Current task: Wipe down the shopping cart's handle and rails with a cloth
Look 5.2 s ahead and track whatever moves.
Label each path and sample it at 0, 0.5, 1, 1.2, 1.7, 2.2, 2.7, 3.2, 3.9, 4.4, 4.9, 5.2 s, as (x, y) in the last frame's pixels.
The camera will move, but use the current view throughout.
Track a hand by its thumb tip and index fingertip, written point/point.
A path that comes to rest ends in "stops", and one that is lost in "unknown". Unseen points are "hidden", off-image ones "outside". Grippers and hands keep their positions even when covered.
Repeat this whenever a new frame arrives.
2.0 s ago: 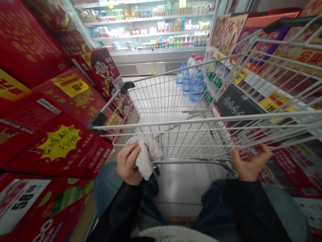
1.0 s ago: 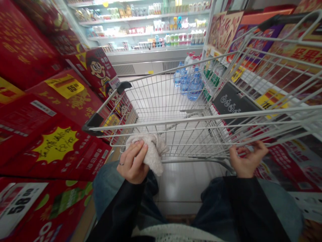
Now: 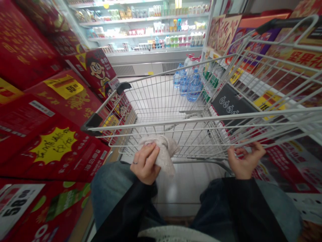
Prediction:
off-white cleaning cloth: (160, 151) (165, 152) (164, 151) (165, 148) (172, 147) (173, 147) (181, 148) (178, 149) (182, 151) (186, 152) (189, 150) (198, 147)
left hand: (153, 156)/(158, 149) (156, 159)/(165, 149) (156, 159)/(164, 149) (157, 155)/(163, 146) (163, 154)/(169, 146) (165, 154)/(170, 146) (171, 155)/(179, 147) (172, 154)/(178, 147) (176, 157)/(183, 148) (181, 157)/(188, 149) (184, 156)/(191, 149) (191, 155)/(198, 146)
right hand: (229, 148)/(248, 143) (230, 148)/(247, 142) (229, 148)/(246, 142) (228, 148)/(246, 142) (229, 148)/(246, 142) (229, 148)/(246, 143) (229, 149)/(246, 142) (229, 147)/(243, 141) stops

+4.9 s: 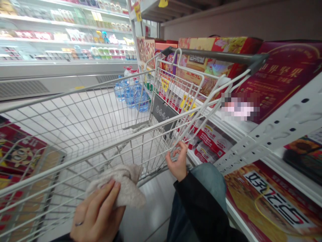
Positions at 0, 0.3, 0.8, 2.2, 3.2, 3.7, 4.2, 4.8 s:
off-white cleaning cloth: (120, 184) (125, 178) (128, 175) hidden (148, 169) (154, 168) (160, 163) (173, 151)
left hand: (120, 193)/(118, 184) (122, 191)/(119, 180) (127, 187)/(124, 177) unknown
right hand: (169, 153)/(175, 144) (169, 154)/(175, 144) (169, 154)/(175, 144) (170, 153)/(175, 143) (170, 153)/(176, 143) (170, 154)/(175, 144) (172, 155)/(175, 145) (179, 151)/(175, 146)

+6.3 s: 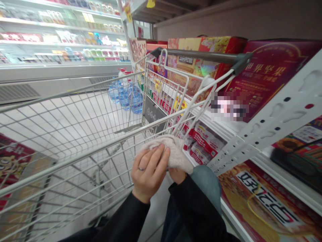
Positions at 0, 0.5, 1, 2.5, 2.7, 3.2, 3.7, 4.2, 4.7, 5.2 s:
off-white cleaning cloth: (168, 151) (168, 153) (162, 164) (153, 179) (152, 178) (148, 180) (143, 180) (144, 181) (144, 183) (141, 185)
left hand: (161, 160)/(170, 151) (160, 162)/(169, 152) (153, 172)/(163, 163) (145, 187)/(154, 175) (143, 188)/(151, 175) (139, 189)/(147, 176) (135, 189)/(142, 178) (135, 191)/(142, 179) (131, 196)/(139, 181) (127, 199)/(136, 183)

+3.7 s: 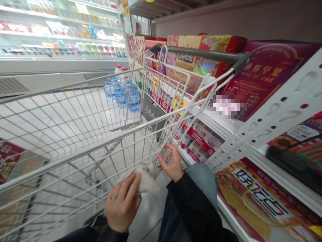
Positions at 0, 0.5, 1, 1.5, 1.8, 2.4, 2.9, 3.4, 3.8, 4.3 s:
off-white cleaning cloth: (142, 178) (143, 179) (143, 181) (139, 183) (136, 185) (132, 187) (129, 188) (122, 194) (115, 196) (108, 202)
left hand: (134, 187)/(141, 176) (134, 189)/(140, 177) (130, 194)/(138, 179) (126, 197)/(135, 181) (124, 199)/(132, 182) (118, 204)/(126, 185) (114, 205)/(121, 186) (107, 211)/(115, 192) (99, 216)/(107, 196) (91, 222)/(103, 200)

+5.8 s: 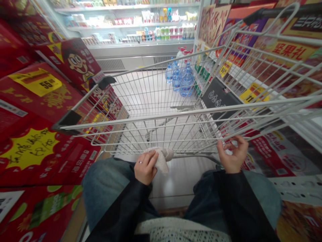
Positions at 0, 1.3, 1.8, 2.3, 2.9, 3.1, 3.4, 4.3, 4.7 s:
off-white cleaning cloth: (161, 157) (155, 158) (152, 158) (145, 161) (136, 158) (135, 159) (129, 157) (103, 156) (95, 159)
left hand: (151, 163)/(159, 152) (147, 163)/(152, 154) (145, 163)/(150, 154) (139, 165)/(146, 155) (127, 161)/(133, 152) (127, 162)/(132, 153) (124, 160)/(125, 152) (104, 156)/(97, 155) (100, 153)/(92, 151)

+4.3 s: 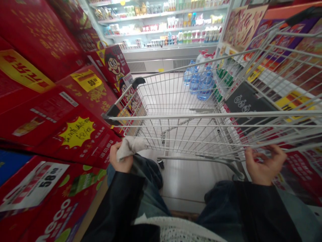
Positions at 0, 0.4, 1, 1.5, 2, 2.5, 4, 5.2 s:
off-white cleaning cloth: (130, 147) (124, 148) (128, 149) (136, 149) (150, 151) (165, 152) (180, 156) (183, 155)
left hand: (132, 147)/(126, 144) (129, 143)/(122, 140) (132, 146)/(125, 143) (137, 149)/(130, 146) (147, 151)/(141, 148) (164, 156)/(157, 151) (175, 159)/(172, 153) (181, 160)/(179, 155)

